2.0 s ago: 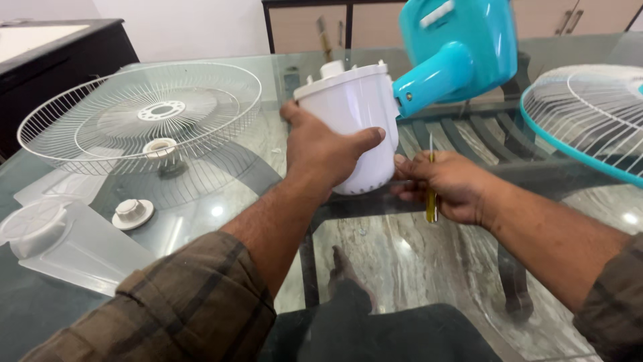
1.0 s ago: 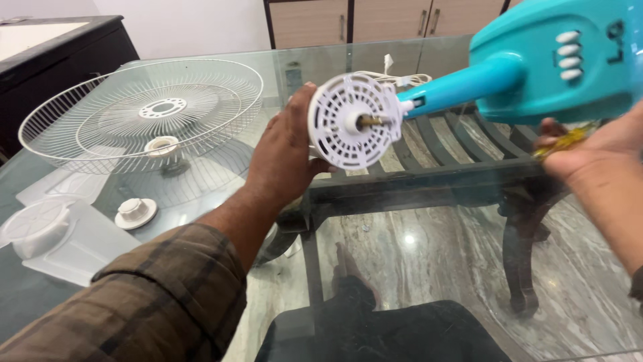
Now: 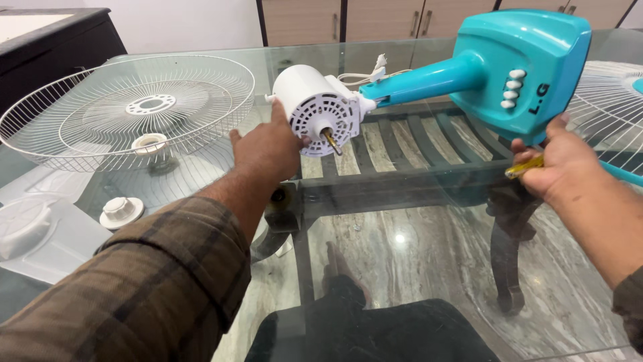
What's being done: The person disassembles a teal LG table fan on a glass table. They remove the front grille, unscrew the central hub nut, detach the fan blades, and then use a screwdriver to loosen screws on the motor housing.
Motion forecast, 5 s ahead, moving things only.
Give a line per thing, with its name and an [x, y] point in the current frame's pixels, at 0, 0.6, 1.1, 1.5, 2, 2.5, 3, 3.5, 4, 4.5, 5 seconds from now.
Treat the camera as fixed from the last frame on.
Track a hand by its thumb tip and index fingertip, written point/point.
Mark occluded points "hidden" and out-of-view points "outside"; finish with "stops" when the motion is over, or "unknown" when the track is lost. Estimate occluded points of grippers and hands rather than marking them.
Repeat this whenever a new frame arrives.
teal table fan body with white motor housing: [438, 78] [423, 90] stops
yellow-handled screwdriver: [537, 161] [397, 176] [353, 165] [364, 154] [357, 158] [352, 171] [348, 163] [337, 170] [318, 185] [320, 166] [316, 167]
left hand: [307, 142]/[271, 108] [295, 172]/[289, 159] [329, 218]/[310, 195] [322, 201]/[305, 190] [327, 210]/[309, 193] [334, 216]/[313, 190] [334, 208]/[310, 189] [327, 185]/[316, 173] [316, 161]/[319, 186] [328, 196]/[310, 152] [327, 199]/[307, 155]
right hand: [557, 115]/[541, 124] [396, 165]/[393, 151] [349, 156]/[347, 153] [367, 143]/[352, 146] [360, 148]/[349, 158] [349, 162]/[347, 168] [342, 171]/[343, 164] [337, 175]/[336, 174] [322, 188]/[316, 197] [329, 172]/[315, 179] [328, 172]/[314, 182]

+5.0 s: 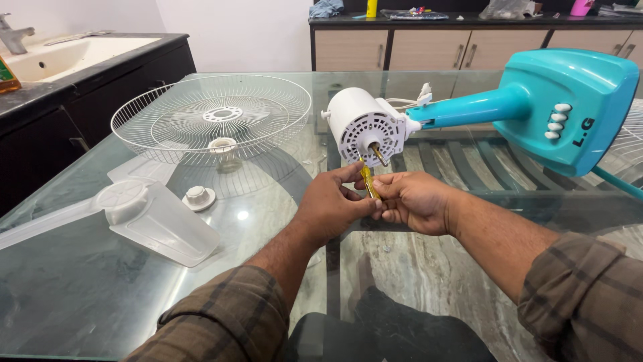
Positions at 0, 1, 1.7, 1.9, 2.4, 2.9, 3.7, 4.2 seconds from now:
left hand: [376, 205]/[359, 164] [379, 206]/[361, 164] [377, 205]/[361, 168] [378, 206]/[359, 168] [380, 207]/[361, 167] [379, 208]/[363, 165] [379, 204]/[366, 173] [371, 190]/[350, 159]

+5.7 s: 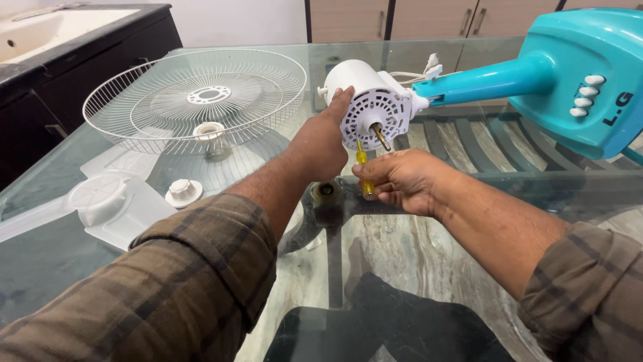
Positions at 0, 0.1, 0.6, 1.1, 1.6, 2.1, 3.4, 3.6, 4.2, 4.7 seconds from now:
left hand: [330, 148]/[345, 85] [330, 150]/[345, 86] [336, 149]/[324, 119] [365, 142]/[360, 152] [339, 155]/[317, 114] [342, 166]/[328, 117] [369, 143]/[359, 166] [370, 145]/[361, 162] [365, 144]/[361, 158] [370, 146]/[364, 152]
right hand: [356, 169]/[359, 174] [354, 170]/[361, 173] [350, 164]/[363, 169] [359, 158]/[359, 169] [365, 165]/[351, 171] [356, 166]/[357, 172] [356, 164]/[362, 169] [357, 162]/[360, 170] [369, 165]/[365, 172] [361, 161]/[368, 169]

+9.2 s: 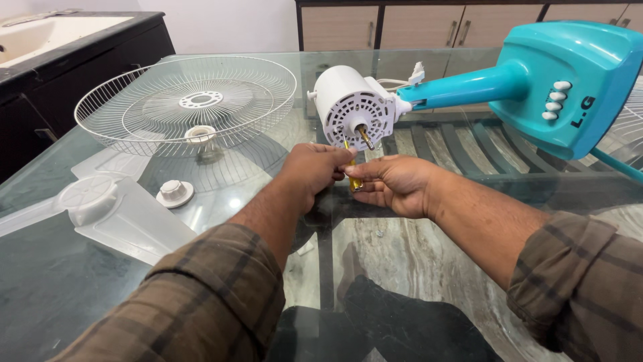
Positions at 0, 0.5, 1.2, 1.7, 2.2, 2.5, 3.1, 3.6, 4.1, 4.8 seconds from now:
left hand: [354, 151]/[351, 161] [347, 148]/[351, 154] [358, 150]/[356, 154] [349, 151]/[352, 147] [351, 153]/[348, 149] [359, 153]/[347, 148] stops

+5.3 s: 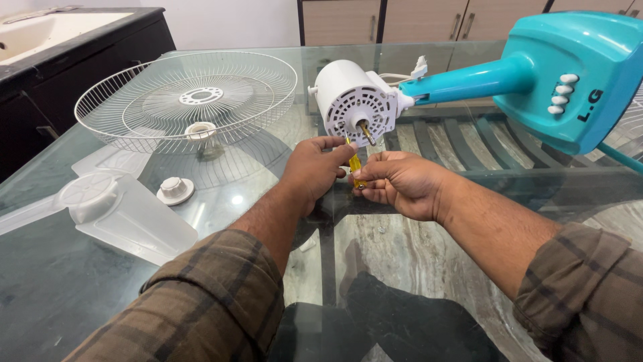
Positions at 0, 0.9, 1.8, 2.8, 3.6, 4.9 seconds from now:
left hand: [353, 148]/[343, 145] [353, 149]/[342, 140] [349, 148]/[342, 137] [354, 145]/[342, 141] [347, 137]/[343, 142] [341, 116]/[346, 121]

